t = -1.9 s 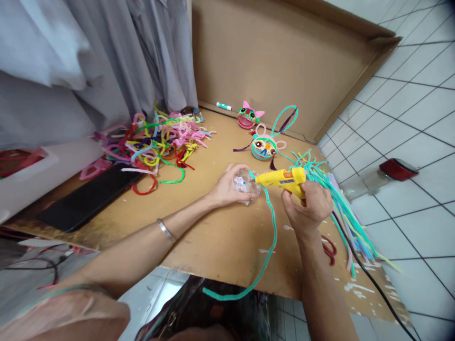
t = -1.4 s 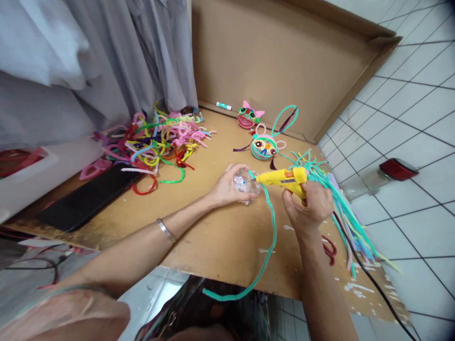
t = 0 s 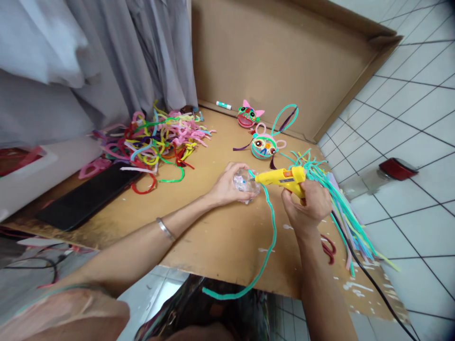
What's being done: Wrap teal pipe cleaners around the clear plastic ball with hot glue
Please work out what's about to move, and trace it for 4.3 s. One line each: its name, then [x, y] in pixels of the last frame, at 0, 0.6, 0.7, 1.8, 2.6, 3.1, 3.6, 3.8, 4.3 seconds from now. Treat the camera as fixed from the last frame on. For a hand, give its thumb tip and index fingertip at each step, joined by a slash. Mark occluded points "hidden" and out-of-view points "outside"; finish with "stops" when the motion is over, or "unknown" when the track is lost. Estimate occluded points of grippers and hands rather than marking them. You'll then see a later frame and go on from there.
clear plastic ball: [246, 186] [246, 186] [246, 186] [247, 186] [247, 188] [249, 189] [250, 192] stops
long teal pipe cleaner: [271, 250] [271, 250] [271, 250] [271, 251] [270, 249] [281, 243] [286, 246] stops
right hand: [290, 189]/[294, 187] [291, 189]/[294, 187] [291, 189]/[295, 187] [284, 188]/[292, 188] [264, 194]/[263, 188] [268, 189]/[265, 183] [269, 188]/[265, 184] [267, 189]/[262, 187] [265, 190]/[262, 189]

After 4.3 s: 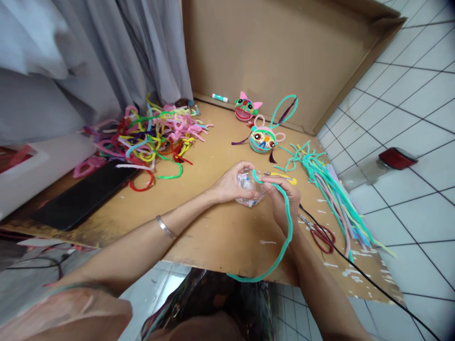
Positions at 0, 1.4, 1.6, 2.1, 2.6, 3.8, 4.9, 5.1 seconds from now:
long teal pipe cleaner: [289, 237] [287, 238] [286, 237] [285, 238] [285, 238] [288, 237] [317, 232] [317, 230]
left hand: [258, 196]/[254, 172] [257, 193]/[253, 171] [257, 192]/[252, 170] [257, 191]/[251, 170] [257, 190]/[250, 170] [260, 188]/[254, 171] stops

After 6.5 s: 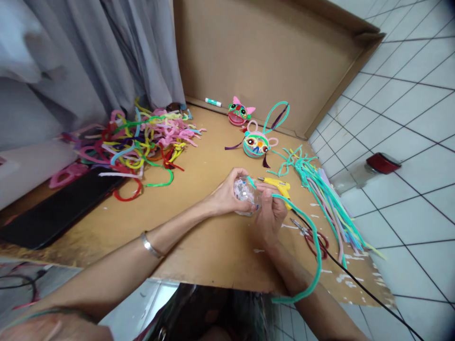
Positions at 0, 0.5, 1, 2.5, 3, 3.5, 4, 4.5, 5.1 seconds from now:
long teal pipe cleaner: [317, 242] [316, 244] [314, 249] [314, 252] [318, 253] [308, 251] [298, 249] [303, 244] [304, 247]

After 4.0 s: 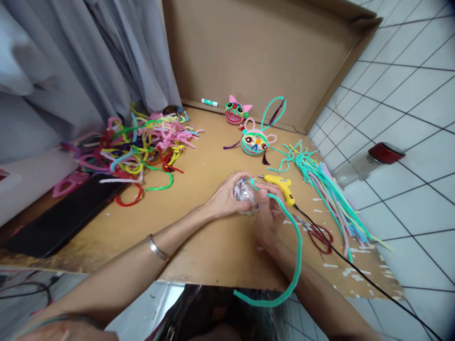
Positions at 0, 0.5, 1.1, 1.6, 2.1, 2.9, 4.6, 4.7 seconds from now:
clear plastic ball: [245, 194] [246, 195] [245, 196] [247, 195] [246, 195] [245, 195] [237, 181] [238, 181]
long teal pipe cleaner: [300, 245] [304, 241] [306, 243] [311, 238] [308, 239] [294, 252] [272, 232] [272, 233]
left hand: [254, 205]/[252, 179] [253, 205]/[250, 179] [254, 206]/[251, 179] [254, 217]/[251, 178] [255, 213]/[251, 180] [252, 211]/[253, 181] [246, 194]/[238, 167] [245, 194]/[237, 167]
right hand: [262, 192]/[257, 189] [265, 190]/[261, 190] [266, 191]/[259, 188] [268, 188]/[259, 186] [267, 188]/[258, 186] [257, 192]/[258, 187] [273, 187]/[287, 191] [276, 187]/[287, 191]

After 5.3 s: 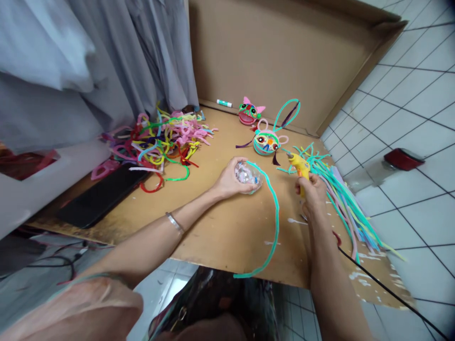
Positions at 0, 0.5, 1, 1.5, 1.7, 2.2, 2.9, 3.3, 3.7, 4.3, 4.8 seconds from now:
clear plastic ball: [247, 175] [249, 177] [246, 174] [254, 182] [254, 182] [250, 179] stops
long teal pipe cleaner: [277, 223] [281, 224] [278, 214] [287, 184] [306, 135] [324, 186] [325, 188] [324, 189] [324, 190] [318, 197] [313, 196]
yellow hot glue gun: [299, 166] [294, 169] [296, 167] [288, 167] stops
left hand: [255, 188]/[247, 163] [256, 191]/[250, 164] [256, 183]/[245, 160] [260, 196]/[254, 168] [259, 195]/[253, 167] [254, 191]/[251, 164] stops
right hand: [297, 177]/[299, 179] [287, 178]/[299, 176] [291, 178]/[303, 175] [281, 178]/[292, 176] [282, 179]/[294, 175] [283, 180]/[294, 174] [284, 182]/[296, 173] [284, 181]/[296, 174] [285, 182]/[296, 174] stops

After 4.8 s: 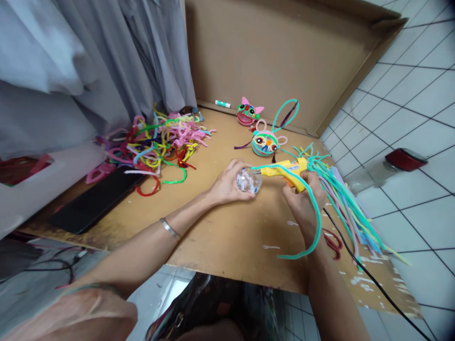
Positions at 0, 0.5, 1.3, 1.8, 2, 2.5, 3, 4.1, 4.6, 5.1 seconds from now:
long teal pipe cleaner: [314, 199] [304, 204] [306, 204] [304, 207] [306, 203] [304, 208] [302, 210] [302, 211] [301, 209] [295, 214]

